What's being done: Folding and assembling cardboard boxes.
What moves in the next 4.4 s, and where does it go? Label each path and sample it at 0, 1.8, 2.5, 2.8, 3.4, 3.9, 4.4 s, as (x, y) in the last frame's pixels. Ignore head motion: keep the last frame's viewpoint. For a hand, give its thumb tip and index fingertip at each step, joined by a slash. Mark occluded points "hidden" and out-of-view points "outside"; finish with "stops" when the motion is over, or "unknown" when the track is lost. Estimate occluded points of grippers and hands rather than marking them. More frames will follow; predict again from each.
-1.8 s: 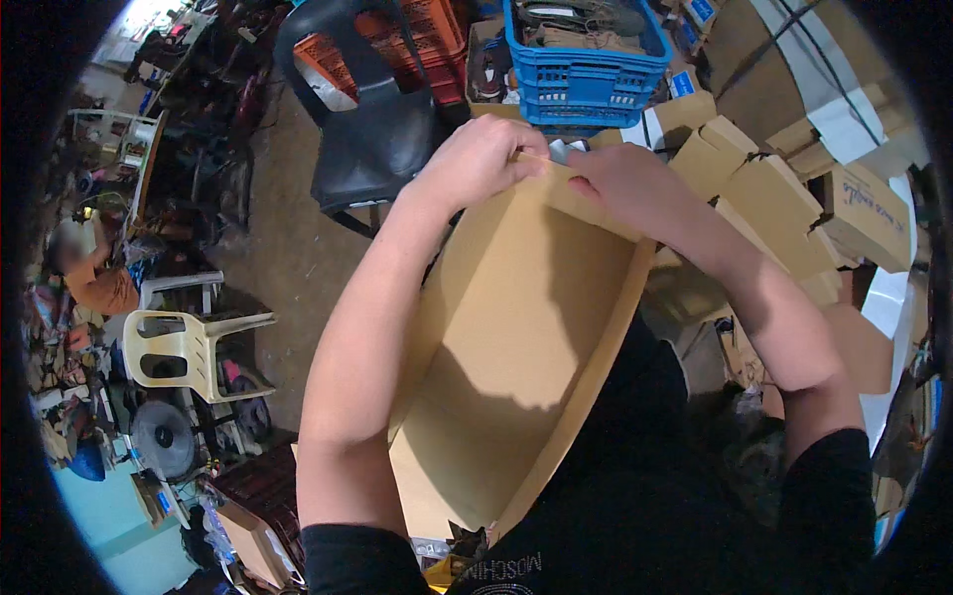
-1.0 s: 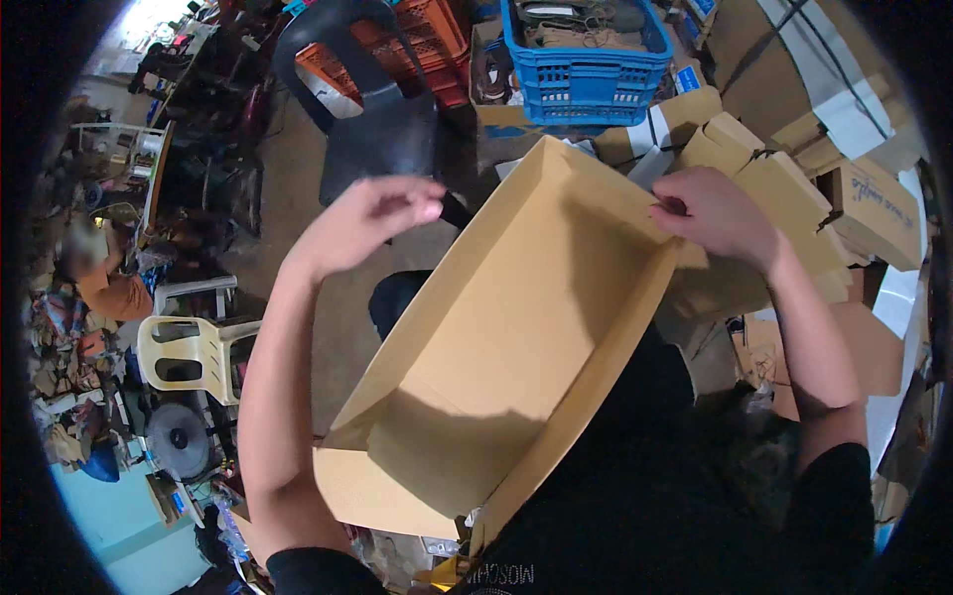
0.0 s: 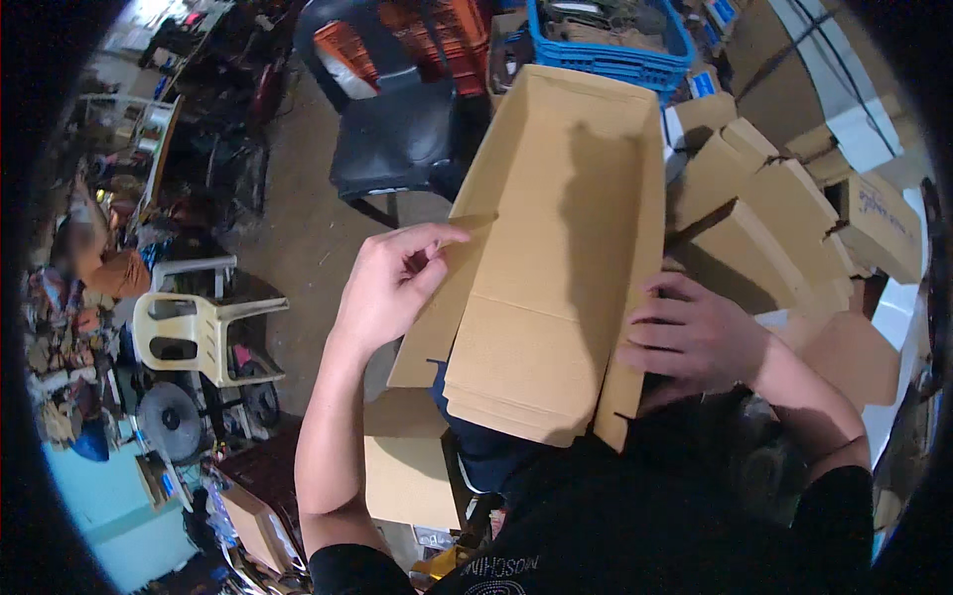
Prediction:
open brown cardboard shoebox: (554, 245) (552, 208) (570, 186) (567, 179) (563, 178) (570, 176) (572, 165)
left hand: (436, 260)/(457, 240) (585, 443)/(600, 406) (495, 330)/(500, 311) (534, 296)/(510, 277) (532, 246)/(496, 236) (555, 251)/(519, 244) (570, 257)/(551, 245)
right hand: (646, 407)/(631, 357) (598, 304)/(614, 290) (611, 291)/(630, 282) (604, 290)/(618, 283) (613, 283)/(627, 279) (615, 278)/(624, 270) (615, 270)/(625, 259)

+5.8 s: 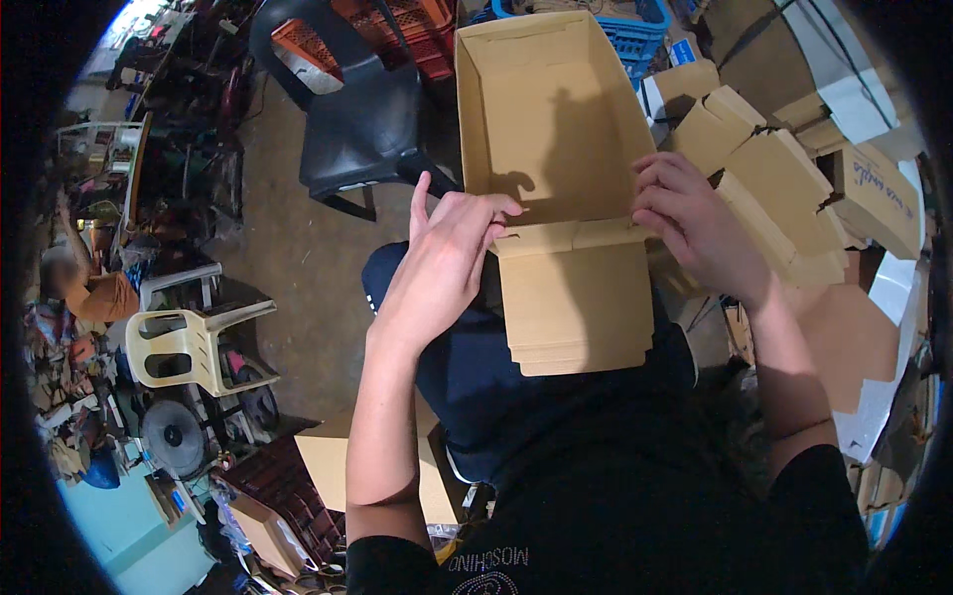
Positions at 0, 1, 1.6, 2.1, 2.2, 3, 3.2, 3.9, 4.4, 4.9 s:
open brown cardboard shoebox: (554, 146) (554, 147) (559, 147) (561, 148) (560, 147) (553, 142) (555, 140) (556, 150) (540, 170) (504, 251)
left hand: (498, 227)/(510, 209) (522, 235)/(518, 212) (512, 248)/(516, 218) (507, 248)/(508, 236) (502, 246)/(497, 238) (463, 222)/(450, 173) (490, 244)/(491, 199) (541, 300)/(528, 217) (601, 317)/(592, 310) (701, 329)/(682, 252)
right hand: (642, 216)/(647, 207) (649, 237)/(644, 210) (650, 248)/(637, 214) (646, 247)/(643, 216) (646, 248)/(642, 214) (666, 230)/(667, 218) (684, 225)/(690, 208) (677, 292)/(668, 252) (685, 262)/(696, 223) (687, 213)/(659, 202)

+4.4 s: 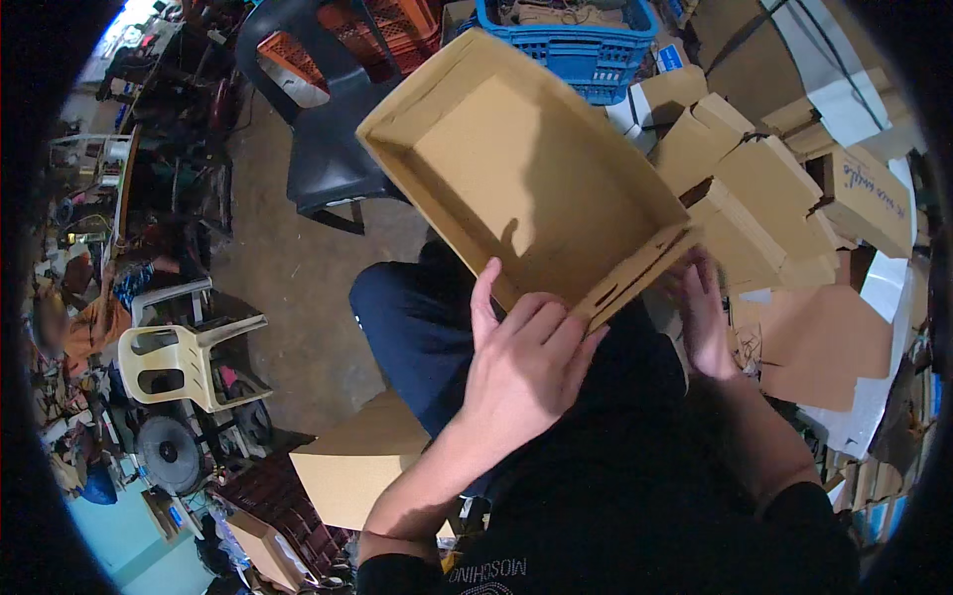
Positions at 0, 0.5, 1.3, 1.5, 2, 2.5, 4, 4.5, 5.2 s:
open brown cardboard shoebox: (529, 186) (494, 268) (496, 269) (498, 281) (504, 295) (506, 296) (499, 292) stops
left hand: (592, 334)/(582, 327) (691, 341)/(671, 266) (339, 306)/(315, 253) (364, 306)/(333, 262) (375, 313)/(358, 277) (382, 315)/(368, 280) (366, 321)/(354, 294) stops
right hand: (675, 275)/(685, 234) (676, 226)/(648, 213) (648, 226)/(620, 201) (687, 195)/(660, 198) (617, 175)/(622, 119) (607, 162)/(593, 140) (673, 127)/(639, 137) (622, 132)/(604, 147) (635, 127)/(629, 90)

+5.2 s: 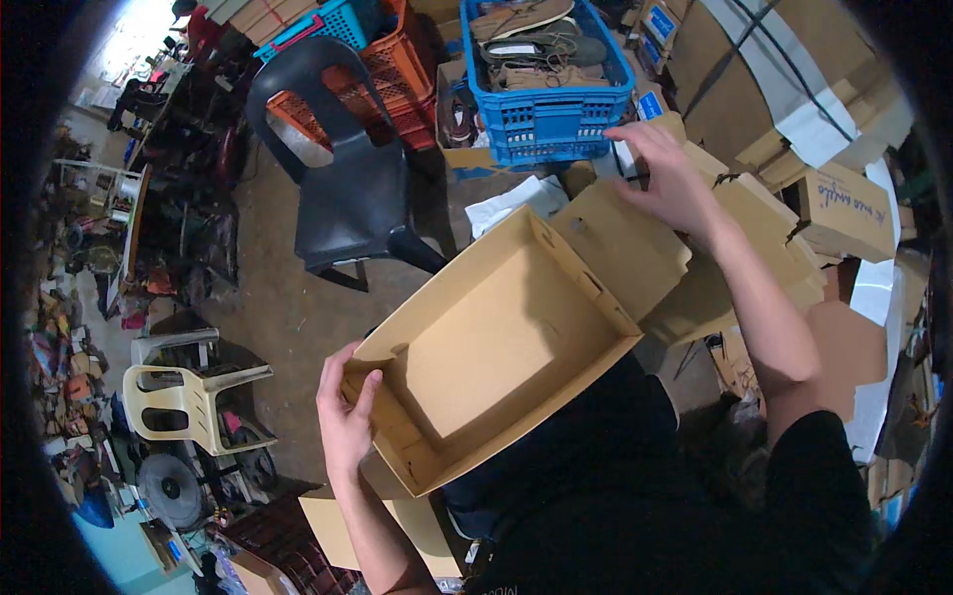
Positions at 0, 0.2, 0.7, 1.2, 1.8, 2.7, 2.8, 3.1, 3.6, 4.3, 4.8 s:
open brown cardboard shoebox: (488, 347) (487, 347) (490, 347) (492, 346) (493, 350) (595, 333) (594, 330) (593, 338) (583, 356) (577, 369) (574, 367)
left hand: (377, 373)/(363, 347) (376, 371)/(363, 345) (378, 373)/(364, 347) (382, 369)/(370, 342) (387, 366)/(370, 339) (457, 407)/(438, 360) (474, 412)/(459, 362) (440, 272)/(444, 240) (445, 221)/(477, 221) (441, 222)/(472, 226) (453, 247)/(462, 234)
right hand: (613, 184)/(606, 147) (594, 222)/(578, 194) (639, 139)/(633, 129) (706, 219)/(674, 234) (623, 239)/(613, 237) (574, 200)/(568, 181) (558, 200)/(556, 185) (529, 225)/(527, 205) (488, 247)/(489, 209) (480, 237)/(494, 216) (474, 244)/(486, 223)

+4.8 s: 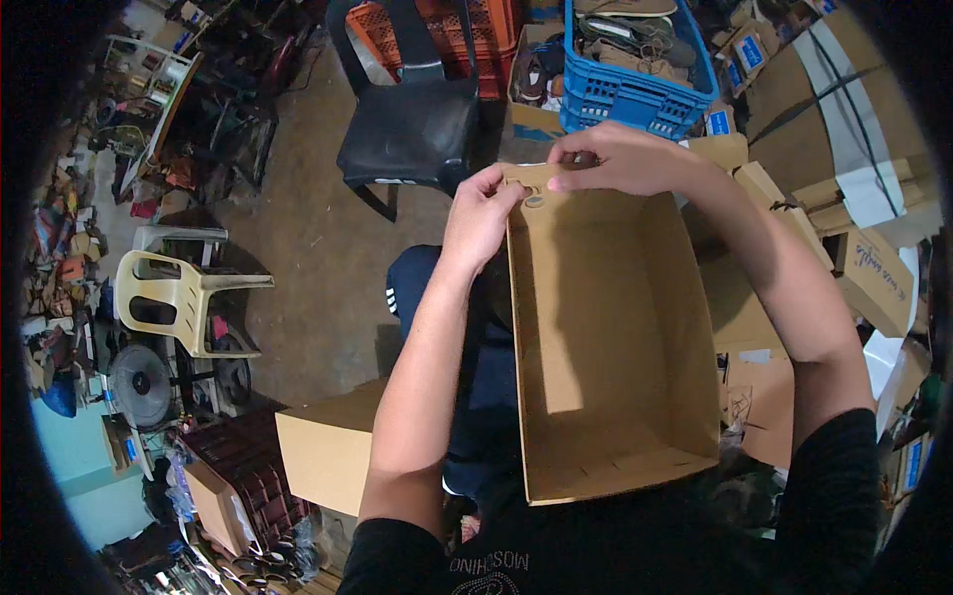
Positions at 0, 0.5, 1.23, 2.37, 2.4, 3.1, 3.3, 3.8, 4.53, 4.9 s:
open brown cardboard shoebox: (610, 335) (615, 321) (609, 312) (559, 329) (559, 330) (543, 331) (544, 331) (548, 327) (527, 318) (523, 318)
left hand: (522, 184)/(531, 175) (522, 195)/(528, 175) (524, 210)/(512, 185) (551, 179)/(541, 167) (550, 178)/(541, 167) (542, 172)/(541, 156) (550, 179)/(542, 159) (555, 181)/(547, 155) (469, 190)/(469, 176) (473, 183)/(472, 166)
right hand: (552, 183)/(561, 171) (554, 196)/(561, 166) (589, 176)/(577, 101) (579, 184)/(565, 154) (577, 185)/(564, 155) (566, 193)/(563, 162) (566, 194)/(567, 162) (564, 169)/(569, 152) (566, 167)/(578, 151) (568, 166)/(578, 147)

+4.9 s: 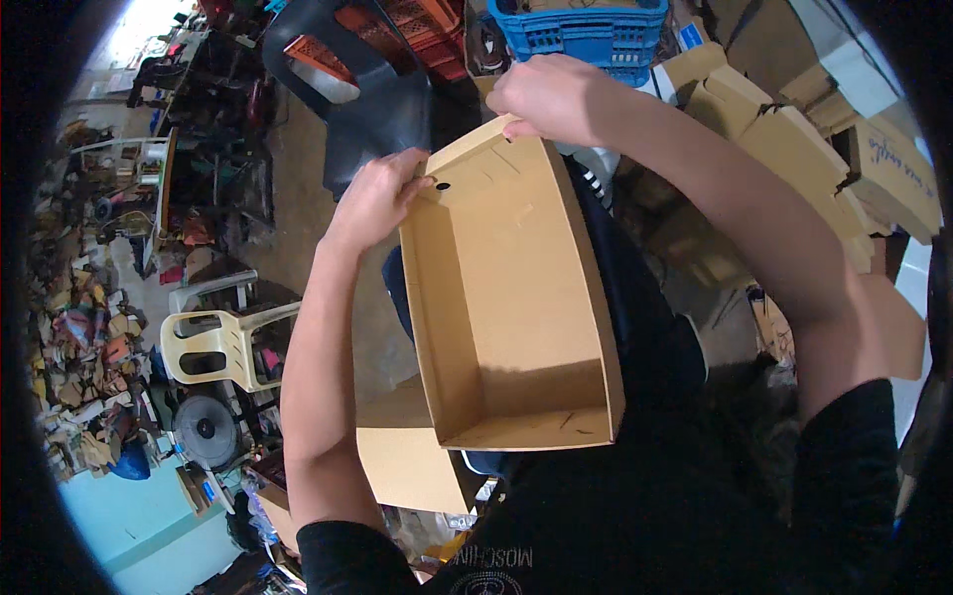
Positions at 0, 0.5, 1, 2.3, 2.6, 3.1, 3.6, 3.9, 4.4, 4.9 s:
open brown cardboard shoebox: (511, 295) (564, 291) (560, 292) (589, 256) (585, 263) (586, 263) (569, 267) (559, 272) stops
left hand: (429, 178)/(425, 161) (440, 175)/(443, 161) (445, 172)/(440, 153) (455, 169)/(452, 146) (504, 131)/(484, 114) (509, 111)/(489, 110) (507, 115)/(496, 103) (495, 127)/(485, 116) (448, 159)/(438, 157) (437, 176)/(435, 163)
right hand: (513, 131)/(518, 109) (470, 163)/(456, 149) (471, 156)/(451, 142) (523, 94)/(524, 86) (531, 99)/(526, 91) (550, 112)/(525, 82) (542, 116)/(525, 88) (516, 105)/(517, 88) (520, 110)/(530, 97) (544, 139)/(534, 93)

